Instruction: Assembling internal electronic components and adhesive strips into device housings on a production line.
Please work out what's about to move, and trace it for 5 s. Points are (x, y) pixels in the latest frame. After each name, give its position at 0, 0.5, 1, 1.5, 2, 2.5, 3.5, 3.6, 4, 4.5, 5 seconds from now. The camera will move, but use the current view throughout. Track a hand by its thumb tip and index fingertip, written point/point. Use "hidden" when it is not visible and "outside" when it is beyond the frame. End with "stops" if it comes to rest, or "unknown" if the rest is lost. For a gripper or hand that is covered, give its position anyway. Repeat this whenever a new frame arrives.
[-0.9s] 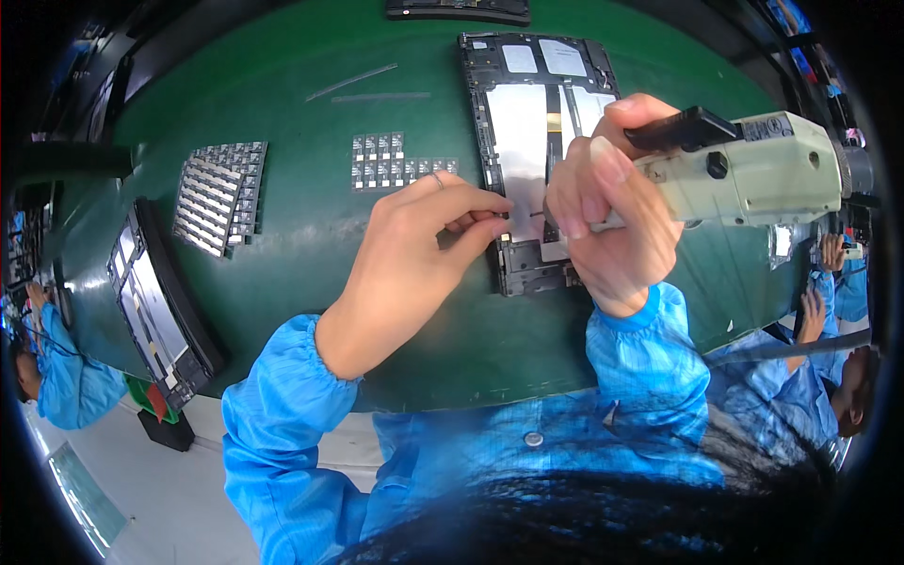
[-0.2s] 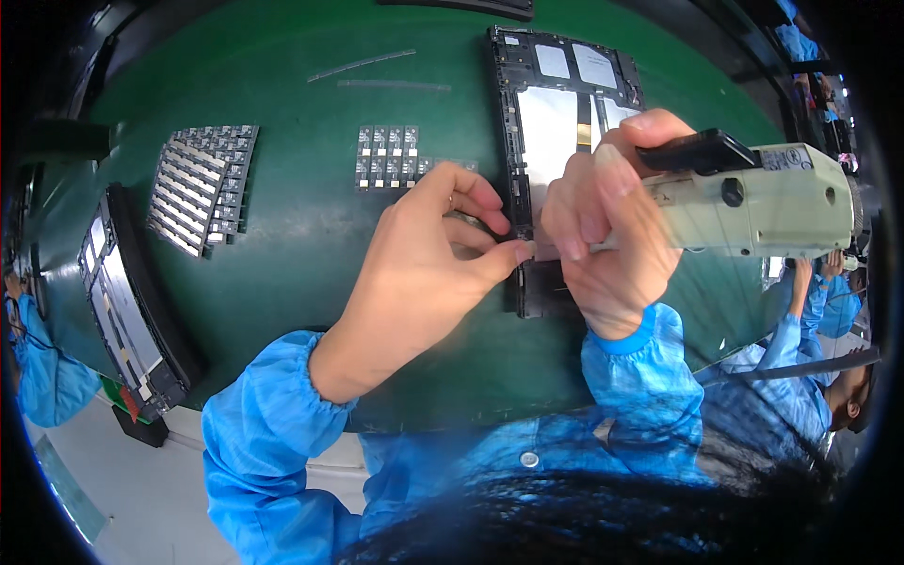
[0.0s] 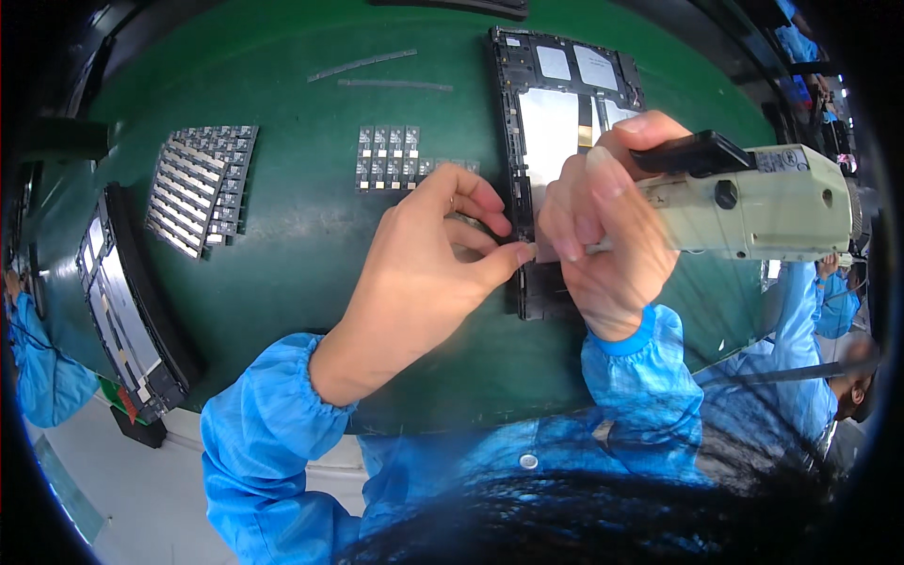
cream electric screwdriver: (740, 205) (722, 202) (723, 206) (807, 275) (798, 245) (792, 246) (784, 247) (777, 250) (750, 262) stops
left hand: (524, 251)/(492, 212) (520, 250)/(488, 215) (532, 259)/(506, 224) (512, 253)/(487, 221) (493, 254)/(479, 222) (492, 257)/(479, 224) (525, 217)/(502, 184) (523, 217)/(497, 186) (509, 220)/(490, 194) (505, 209)/(495, 187) (497, 205)/(492, 186)
right hand: (592, 162)/(619, 111) (544, 184)/(581, 165) (579, 195)/(627, 149) (766, 235)/(778, 216) (744, 209)/(754, 193) (736, 209)/(748, 195) (674, 213)/(699, 176) (665, 215)/(689, 176) (634, 238)/(666, 195) (615, 235)/(659, 197) (607, 236)/(656, 205)

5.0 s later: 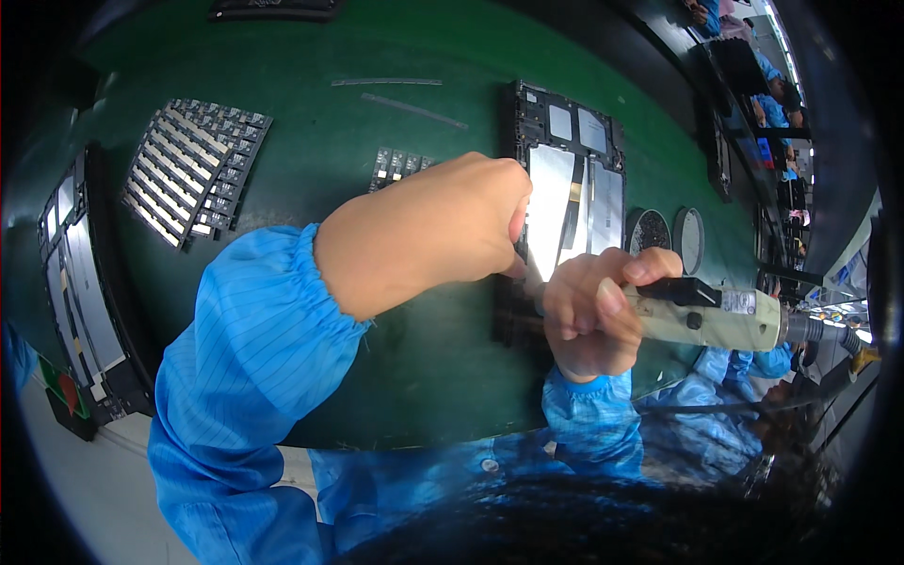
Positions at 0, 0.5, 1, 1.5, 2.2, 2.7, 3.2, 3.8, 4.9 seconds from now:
cream electric screwdriver: (702, 314) (699, 307) (680, 329) (744, 309) (758, 326) (711, 307) (702, 307) (738, 304) (748, 303)
black tablet housing with silver panels: (568, 201) (568, 201) (568, 201) (573, 211) (590, 18) outside stops
black tablet housing with silver panels: (720, 164) (720, 164) (720, 164) (720, 164) (720, 164) (720, 164) (722, 135) (626, 202) (599, 246)
left hand: (493, 244)/(493, 227) (492, 231)/(496, 221) (506, 260)/(502, 231) (543, 311)/(552, 262) (523, 61)/(556, 27) (691, 183)/(701, 142) (717, 143)/(697, 115) (555, 324)/(532, 232) (398, 168)/(400, 148)
right hand: (597, 286)/(638, 265) (588, 276)/(627, 260) (552, 299)/(593, 280) (698, 303)/(693, 266) (733, 307)/(738, 283) (677, 273)/(681, 267) (657, 259)/(657, 256) (714, 272)/(721, 259) (717, 273)/(724, 257)

